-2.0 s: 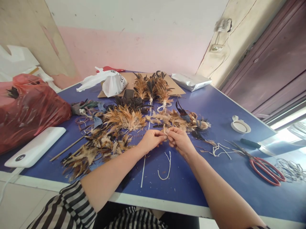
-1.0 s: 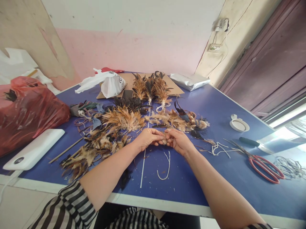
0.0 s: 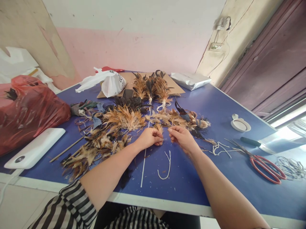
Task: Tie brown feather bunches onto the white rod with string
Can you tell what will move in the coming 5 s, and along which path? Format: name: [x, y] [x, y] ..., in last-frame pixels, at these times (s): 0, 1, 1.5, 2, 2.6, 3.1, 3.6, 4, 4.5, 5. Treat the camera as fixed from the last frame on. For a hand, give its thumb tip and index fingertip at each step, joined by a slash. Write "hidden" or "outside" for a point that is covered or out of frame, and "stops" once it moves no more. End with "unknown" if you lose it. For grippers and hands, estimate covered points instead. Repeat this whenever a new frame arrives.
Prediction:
small brown feather bunch: [159, 130] [163, 130] [162, 130] [160, 130] [160, 130] [161, 138] [161, 139] [161, 138] stops
left hand: [165, 140]/[162, 139] [164, 141]/[164, 140] [165, 138]/[163, 139] [163, 138]/[162, 139] [163, 140]/[162, 138] [161, 138]/[163, 139] [161, 137]/[164, 138] [161, 136]/[164, 137] [158, 135]/[160, 135] [156, 137]/[158, 138]
right hand: [169, 130]/[169, 132] [165, 137]/[166, 141] [166, 139]/[165, 138] [166, 137]/[165, 140] [166, 138]/[163, 136] [165, 140]/[160, 137] [163, 140]/[161, 139] [163, 138]/[164, 138] [167, 137]/[166, 136] [168, 136]/[167, 136]

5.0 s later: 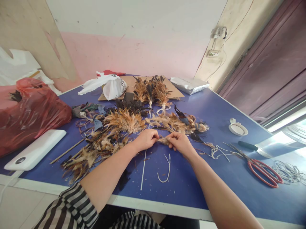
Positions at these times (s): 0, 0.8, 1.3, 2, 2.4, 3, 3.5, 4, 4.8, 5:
small brown feather bunch: [163, 141] [164, 141] [165, 141] [166, 137] [166, 133] [160, 127] [145, 112] [132, 119] [138, 120] [138, 120]
left hand: [156, 140]/[158, 141] [159, 141]/[160, 142] [164, 140]/[165, 141] [164, 143]/[164, 143] [164, 140]/[162, 140] [164, 138]/[163, 138] [147, 123]/[145, 124] [131, 125]/[126, 121] [161, 133]/[160, 134] [161, 133]/[161, 134]
right hand: [168, 139]/[167, 139] [167, 138]/[167, 140] [168, 138]/[167, 140] [170, 137]/[170, 139] [169, 134]/[170, 136] [165, 137]/[164, 139] [172, 131]/[171, 130] [176, 128]/[176, 127] [182, 136]/[182, 139] [180, 135]/[181, 139]

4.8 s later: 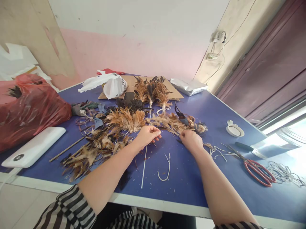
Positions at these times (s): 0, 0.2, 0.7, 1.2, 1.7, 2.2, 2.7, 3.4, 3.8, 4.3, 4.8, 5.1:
left hand: [161, 133]/[161, 134] [162, 133]/[161, 134] [164, 135]/[164, 135] [161, 136]/[160, 137] [137, 137]/[138, 132] [160, 134]/[161, 135] [164, 133]/[163, 134] [169, 131]/[167, 130] [173, 134]/[170, 134] [170, 131]/[168, 132] [173, 132]/[171, 132] [171, 131]/[169, 132]
right hand: [182, 137]/[181, 139] [180, 136]/[180, 139] [173, 135]/[173, 136] [176, 135]/[175, 138] [170, 135]/[167, 131] [172, 137]/[171, 132] [169, 133]/[169, 126] [175, 132]/[175, 136] [172, 133]/[170, 130] [175, 131]/[173, 132] [173, 131]/[171, 131] [180, 127]/[179, 127]

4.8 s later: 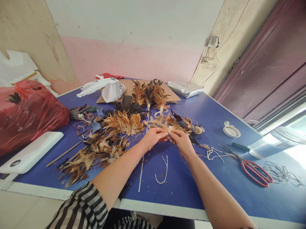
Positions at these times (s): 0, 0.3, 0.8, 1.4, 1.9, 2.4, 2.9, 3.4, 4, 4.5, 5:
brown and tan feather bunch: [168, 130] [168, 131] [167, 132] [161, 128] [169, 130] [165, 127] [168, 129] [167, 130] [165, 128] [165, 130] [166, 134]
right hand: [169, 132]/[168, 133] [176, 129]/[175, 129] [172, 135]/[170, 125] [182, 128]/[182, 130] [173, 130]/[173, 133] [175, 129]/[173, 129] [169, 132]/[168, 133] [170, 132]/[169, 133] [169, 134]/[167, 134] [169, 136]/[168, 138] [168, 135]/[166, 136]

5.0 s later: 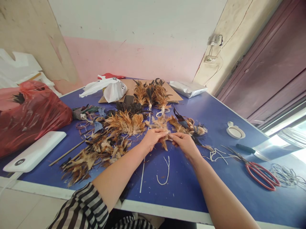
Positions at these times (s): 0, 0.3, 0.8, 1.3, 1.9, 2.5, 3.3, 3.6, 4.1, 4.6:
brown and tan feather bunch: [168, 134] [168, 135] [169, 128] [157, 122] [160, 130] [159, 132] [162, 139] [151, 123] stops
left hand: [170, 133]/[169, 134] [171, 134]/[170, 134] [171, 134]/[172, 133] [160, 123]/[159, 124] [156, 133]/[155, 133] [163, 139]/[162, 139] [168, 149]/[166, 154] [153, 131]/[153, 132] stops
right hand: [170, 135]/[168, 137] [170, 136]/[170, 139] [172, 134]/[172, 137] [177, 136]/[177, 138] [168, 138]/[170, 141] [162, 141]/[162, 143] [165, 143]/[161, 130] [175, 132]/[174, 130] [189, 129]/[186, 124] [172, 140]/[171, 141]

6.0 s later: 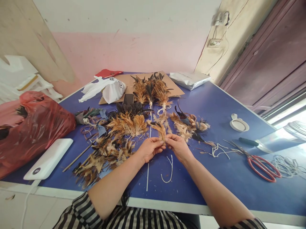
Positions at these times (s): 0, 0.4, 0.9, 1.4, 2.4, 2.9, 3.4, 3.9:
brown and tan feather bunch: [161, 132] [161, 131] [164, 133] [164, 134] [164, 132] [164, 131] [165, 134] [166, 137]

